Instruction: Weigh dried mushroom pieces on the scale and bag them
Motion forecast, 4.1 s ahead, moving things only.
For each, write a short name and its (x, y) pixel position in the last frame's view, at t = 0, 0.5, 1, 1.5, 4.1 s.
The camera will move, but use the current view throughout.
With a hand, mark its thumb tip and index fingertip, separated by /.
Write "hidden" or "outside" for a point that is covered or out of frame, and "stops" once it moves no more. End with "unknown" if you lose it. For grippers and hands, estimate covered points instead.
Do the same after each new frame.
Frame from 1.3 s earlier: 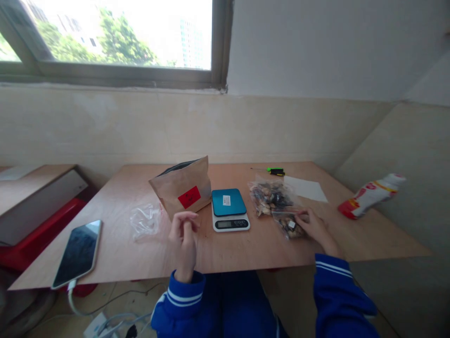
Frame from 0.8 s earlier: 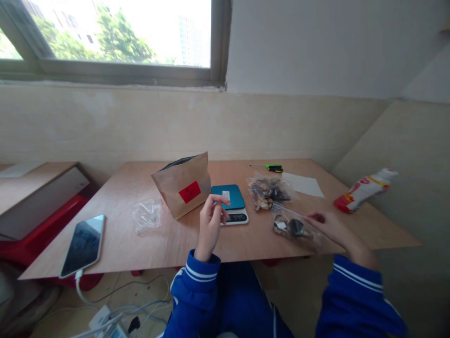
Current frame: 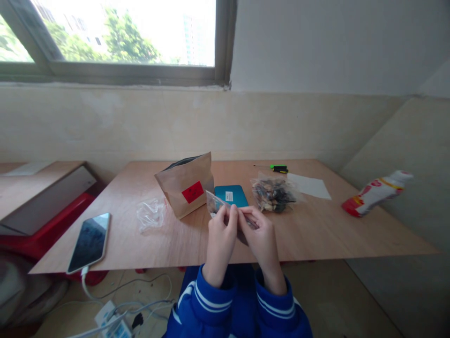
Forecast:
clear zip bag of dried mushrooms: (225, 212) (210, 208) (218, 206) (236, 211) hidden
left hand: (234, 206)/(233, 220) (222, 209)/(220, 220) (229, 213)/(225, 227) (227, 223)/(223, 239) unknown
right hand: (236, 212)/(233, 215) (225, 216)/(226, 219) (235, 209)/(237, 214) (261, 205)/(261, 208) (191, 149)/(187, 146)

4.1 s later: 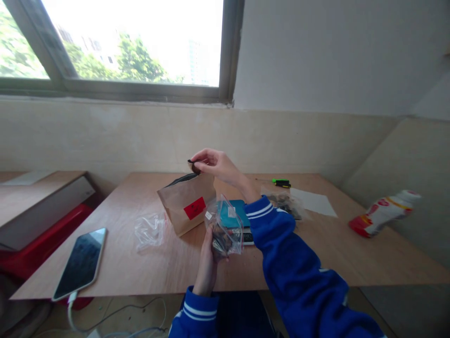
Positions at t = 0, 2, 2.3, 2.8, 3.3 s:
dried mushroom piece: hidden (222, 226) (229, 200) (186, 169) hidden
right hand: (196, 166)/(192, 162) (219, 234)/(214, 223) (230, 208)/(222, 194) (188, 176)/(181, 166) (190, 177)/(179, 179)

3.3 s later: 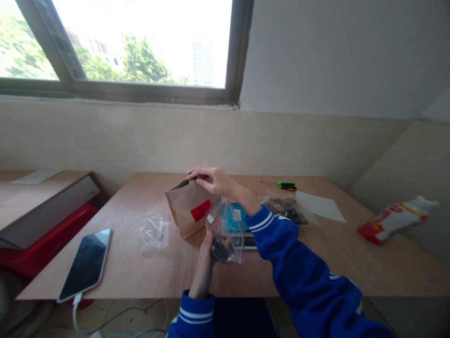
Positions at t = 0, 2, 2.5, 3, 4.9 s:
clear zip bag of dried mushrooms: (226, 234) (220, 226) (222, 227) hidden (218, 226)
left hand: (212, 229)/(220, 223) (213, 233)/(213, 219) (216, 233)/(207, 219) unknown
right hand: (197, 180)/(186, 181) (235, 231)/(230, 231) (226, 245)/(219, 240) (234, 232)/(225, 224) (229, 246)/(224, 246)

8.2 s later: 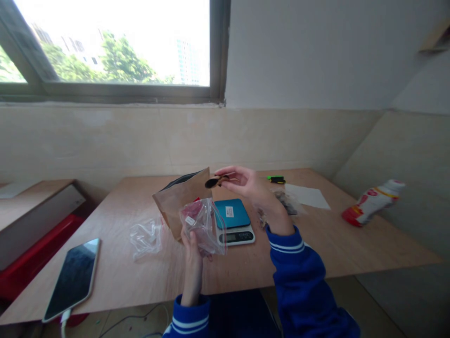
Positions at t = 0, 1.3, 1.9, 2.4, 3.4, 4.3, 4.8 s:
clear zip bag of dried mushrooms: (202, 227) (194, 224) (169, 249) (146, 232) stops
clear zip bag of dried mushrooms: hidden (270, 211) (270, 211) (270, 208) (265, 235) (228, 228) (234, 232)
right hand: (221, 184)/(216, 174) (210, 241)/(212, 215) (215, 241)/(212, 231) (270, 211)/(270, 204) (287, 207)/(276, 211) (235, 241)/(230, 236) (237, 241)/(231, 245)

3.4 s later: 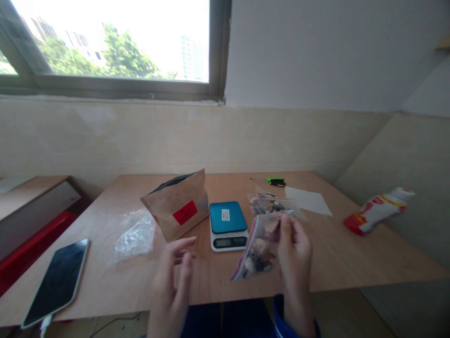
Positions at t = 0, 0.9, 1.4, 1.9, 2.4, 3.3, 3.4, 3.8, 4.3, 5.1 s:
clear zip bag of dried mushrooms: (259, 249) (217, 240) (223, 245) (215, 244) (214, 247) (234, 245) (229, 242) (234, 253) (228, 251) (216, 241)
dried mushroom piece: hidden hidden hidden hidden hidden hidden hidden hidden (232, 251) (180, 173)
left hand: (187, 258)/(191, 242) (228, 239)/(223, 246) (228, 243)/(223, 258) (227, 242)/(221, 259) (228, 248)/(226, 259) (216, 241)/(222, 232) (214, 239)/(214, 230) (219, 246)/(218, 235) (213, 239)/(215, 237) (197, 238)/(203, 232)
right hand: (284, 216)/(273, 218) (227, 250)/(223, 244) (229, 251)/(223, 255) (228, 254)/(218, 253) (231, 246)/(224, 248) (254, 235)/(256, 226) (251, 237)/(258, 227) (231, 249)/(231, 230) (223, 250)/(222, 243) (189, 165)/(176, 167)

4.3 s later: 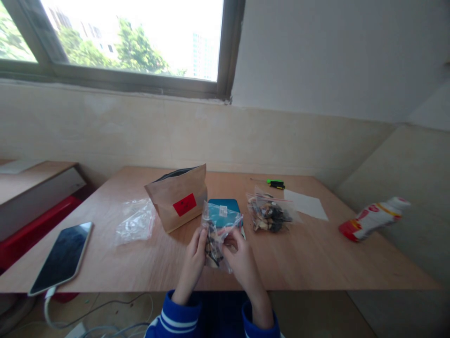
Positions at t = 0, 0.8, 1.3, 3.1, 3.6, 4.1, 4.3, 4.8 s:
clear zip bag of dried mushrooms: (221, 239) (214, 232) (215, 233) (210, 233) (210, 234) stops
dried mushroom piece: (226, 243) (183, 164) (179, 170) hidden hidden hidden hidden hidden
dried mushroom piece: hidden hidden hidden hidden (205, 238) (208, 225) (215, 217) (202, 164)
left hand: (209, 230)/(211, 229) (193, 228)/(200, 224) (193, 232)/(199, 227) (196, 228)/(201, 224) unknown
right hand: (218, 241)/(217, 235) (191, 158)/(179, 158) (184, 167)/(174, 168) (207, 241)/(197, 226) (201, 246)/(198, 236) (210, 232)/(203, 230) (217, 219)/(211, 217) (206, 166)/(204, 158)

